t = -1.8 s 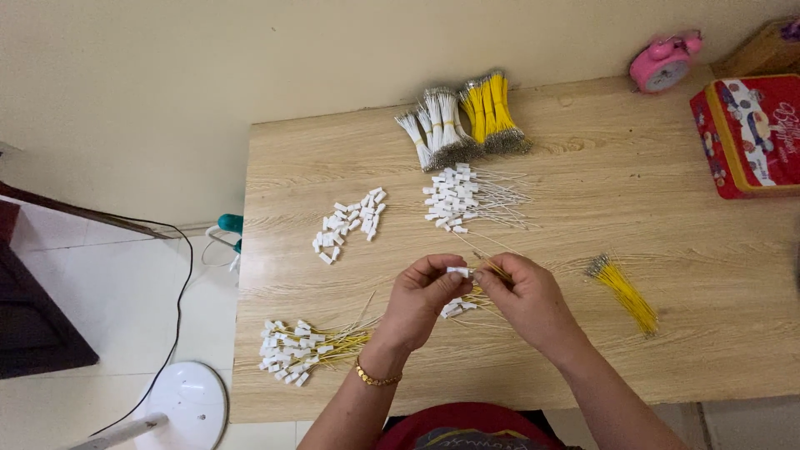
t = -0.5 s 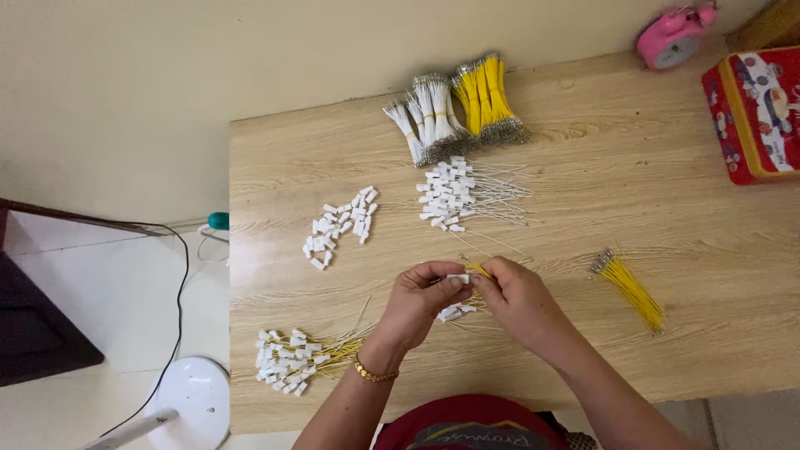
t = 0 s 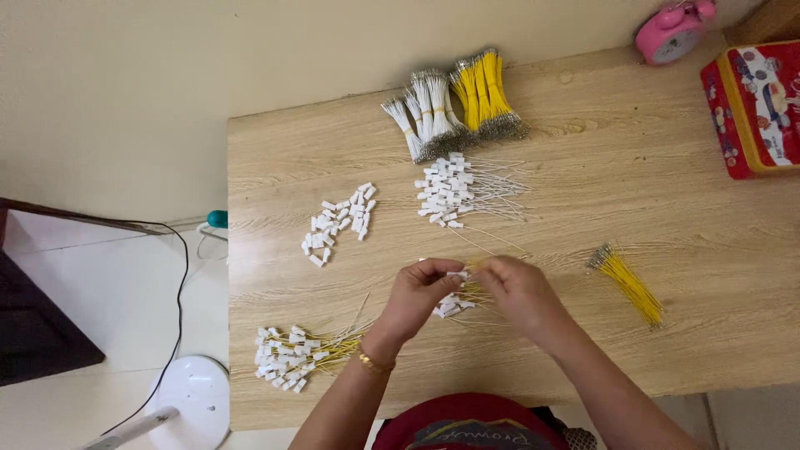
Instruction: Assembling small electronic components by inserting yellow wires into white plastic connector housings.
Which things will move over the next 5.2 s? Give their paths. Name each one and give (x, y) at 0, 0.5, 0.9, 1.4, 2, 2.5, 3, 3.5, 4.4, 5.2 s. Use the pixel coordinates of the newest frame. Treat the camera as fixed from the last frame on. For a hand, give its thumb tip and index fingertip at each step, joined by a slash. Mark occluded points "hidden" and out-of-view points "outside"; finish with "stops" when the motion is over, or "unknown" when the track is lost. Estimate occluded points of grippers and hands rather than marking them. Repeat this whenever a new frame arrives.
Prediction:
white connector with wire lead: (455, 225) (453, 210) (463, 225) (451, 270) (446, 276) (449, 278) (448, 274) (450, 273) (439, 279) hidden
white connector with wire lead: hidden hidden hidden (435, 230) (435, 230) (435, 230) (435, 230) (435, 230) (435, 230) (443, 248)
few yellow wires: (481, 265) (534, 250) (542, 252) (497, 273) (497, 279) (496, 280) (495, 276) (486, 269) (494, 262) (504, 260)
left hand: (460, 281)/(459, 268) (461, 221)/(457, 217) (473, 232)/(473, 220) (460, 271)/(465, 266) (454, 280)/(455, 261) (448, 284)/(451, 264) (449, 279)/(449, 259) (451, 279)/(451, 260) (451, 282)/(451, 267) (449, 256)/(456, 244)
right hand: (484, 279)/(477, 280) (529, 259)/(532, 256) (524, 254)/(522, 249) (484, 280)/(483, 267) (482, 290)/(480, 282) (483, 288)/(478, 287) (483, 280)/(477, 285) (479, 276)/(471, 278) (490, 269)/(484, 266) (487, 266)/(489, 261)

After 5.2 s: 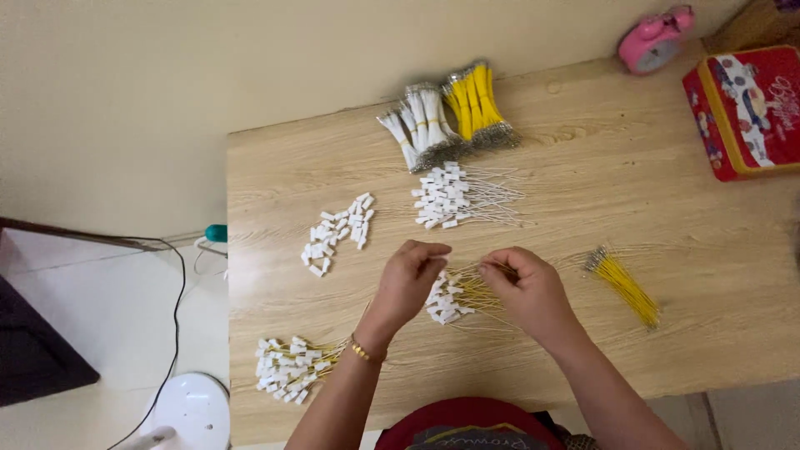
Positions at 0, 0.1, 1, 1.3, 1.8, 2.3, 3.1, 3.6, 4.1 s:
white connector with wire lead: (439, 257) (440, 266) (455, 285) (457, 281) (457, 280) (458, 278) (443, 279) hidden hidden
bunch of connectors with yellow and white wires: (459, 296) (459, 296) (459, 296) (459, 296) (459, 296) (459, 296) (459, 296) (444, 297) (421, 316)
few yellow wires: (499, 267) (484, 271) (484, 287) (473, 280) (469, 280) (473, 277) hidden hidden hidden
left hand: (444, 265)/(451, 253) (444, 278)/(445, 257) (446, 283)/(452, 274) (449, 279)/(453, 273) (449, 279)/(452, 274) (448, 275)/(452, 269) (450, 278)/(445, 270) (477, 359)/(463, 347) (463, 338)/(453, 309)
right hand: (482, 274)/(484, 269) (473, 277)/(473, 272) (476, 291)/(474, 290) (476, 286)/(475, 286) (475, 285)/(475, 285) (473, 284)/(472, 285) (494, 260)/(489, 257) (449, 290)/(449, 264) (449, 324)/(446, 318)

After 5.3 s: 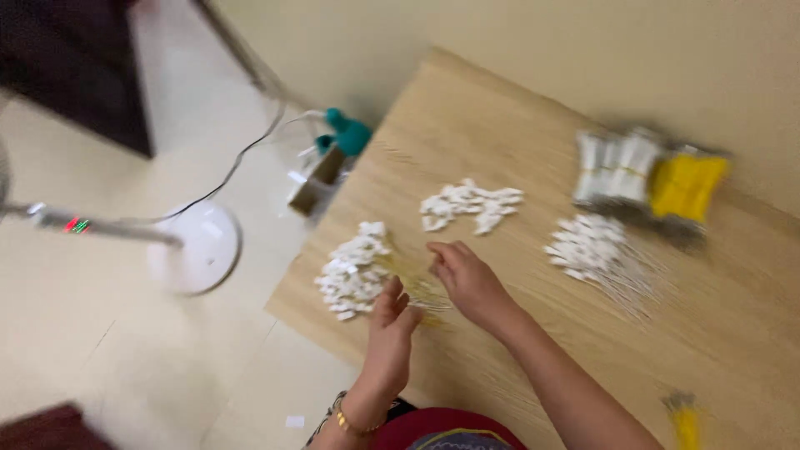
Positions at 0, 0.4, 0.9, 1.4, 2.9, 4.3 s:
white connector with wire lead: hidden hidden hidden (631, 307) (633, 374) (523, 361)
left hand: (416, 312)/(398, 280) (576, 276)/(575, 266) (604, 282)/(618, 268) (646, 329)/(643, 299) (632, 379)/(631, 363) (580, 282)/(593, 273)
right hand: (435, 267)/(430, 248) (595, 416)/(589, 410) outside/(588, 449) (692, 402)/(682, 393) (684, 407)/(674, 404) (689, 433)/(690, 434)

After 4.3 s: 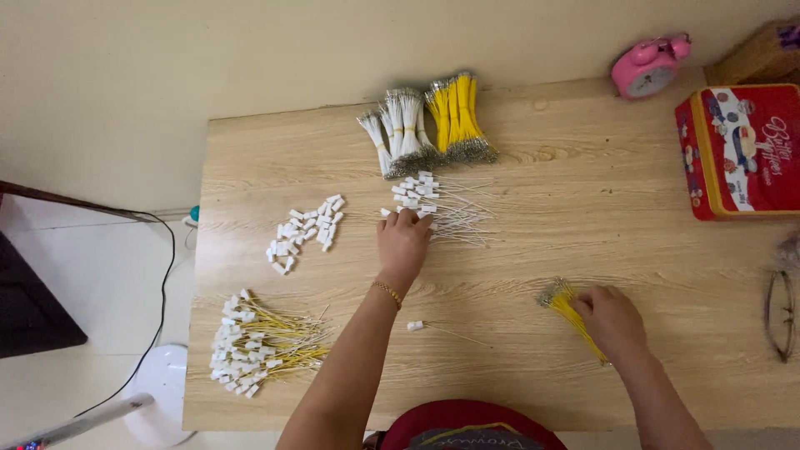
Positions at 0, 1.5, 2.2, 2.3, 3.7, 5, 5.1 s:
white connector with wire lead: (421, 216) (451, 237) (447, 286) (448, 284) (446, 289) (421, 315) (421, 315)
small bunch of yellow wires: (572, 306) (475, 302) (475, 276) (481, 278) (476, 288) (499, 260) (494, 263)
left hand: (429, 233)/(431, 220) (446, 245)/(450, 231) (448, 288)/(452, 283) (447, 288)/(452, 283) (429, 274)/(446, 283) (413, 280)/(412, 274) (405, 256)/(406, 246)
right hand: (574, 305)/(582, 304) (472, 319)/(468, 312) (475, 283)/(471, 282) (473, 292)/(472, 287) (468, 298)/(472, 292) (496, 269)/(492, 252) (493, 271)/(495, 262)

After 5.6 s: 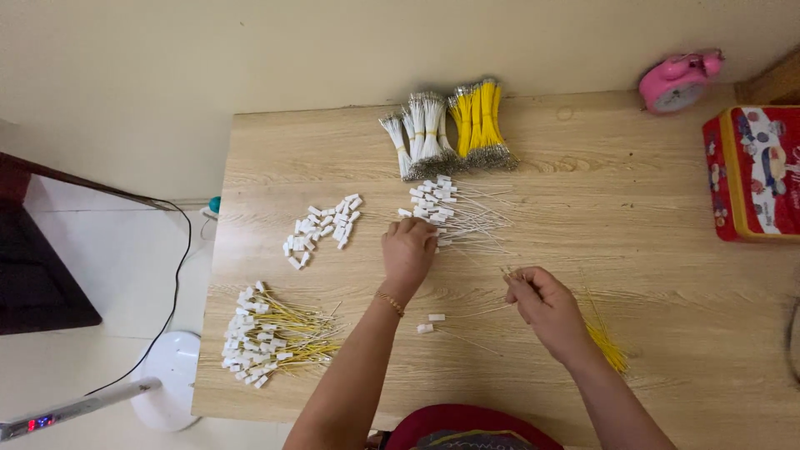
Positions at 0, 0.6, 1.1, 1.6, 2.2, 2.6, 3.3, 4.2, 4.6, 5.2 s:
white connector with wire lead: (431, 233) (442, 281) (452, 298) (452, 300) (464, 302) (427, 301) (426, 314) stops
white connector with wire lead: hidden (457, 263) (457, 263) (457, 263) (457, 263) (457, 263) (436, 259) (436, 309) (446, 310) (450, 311)
small bunch of yellow wires: (515, 278) (510, 279) (496, 290) (488, 291) (478, 292) (537, 261) (506, 272) (501, 293) (497, 295) (483, 295)
left hand: (436, 240)/(435, 232) (454, 280)/(453, 263) (440, 281)/(452, 273) (440, 280)/(450, 275) (455, 290)/(457, 288) (437, 298)/(431, 293) (442, 261)/(438, 249) (444, 289)/(449, 273) (445, 291)/(449, 274) (451, 298)/(452, 285)
right hand: (515, 284)/(508, 284) (488, 286)/(486, 280) (487, 302)/(482, 299) (484, 301)/(476, 299) (478, 301)/(478, 299) (533, 264)/(525, 264) (511, 270)/(502, 279) (483, 303)/(477, 292) (482, 301)/(477, 299) (473, 304)/(472, 303)

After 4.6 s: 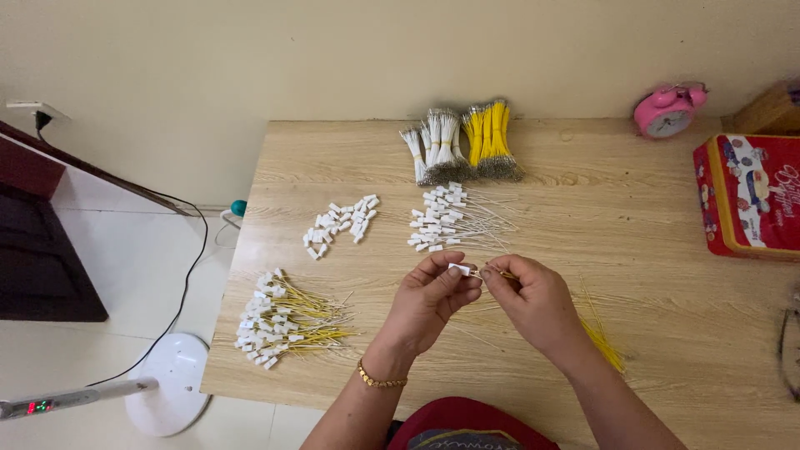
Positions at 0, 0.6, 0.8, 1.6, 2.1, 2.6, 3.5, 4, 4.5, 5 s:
white connector with wire lead: hidden hidden hidden (433, 259) (460, 263) (465, 274) (463, 269) (465, 273) (462, 275) (446, 285)
small bunch of yellow wires: (502, 273) (489, 276) (475, 282) (506, 266) (495, 264) (504, 271) (503, 271) (490, 272) (481, 276) (472, 284)
left hand: (455, 270)/(459, 256) (459, 280)/(460, 270) (453, 287)/(455, 278) (435, 267)/(433, 260) (468, 265)/(469, 257) (467, 274)/(471, 272) (452, 272)/(457, 255) (456, 273)/(459, 259) (453, 274)/(455, 264) (448, 289)/(448, 282)
right hand: (489, 277)/(484, 277) (480, 283)/(479, 284) (475, 287)/(473, 292) (503, 272)/(502, 275) (486, 270)/(485, 264) (486, 278)/(485, 269) (491, 273)/(488, 280) (490, 279)/(484, 278) (478, 280)/(483, 276) (475, 288)/(466, 287)

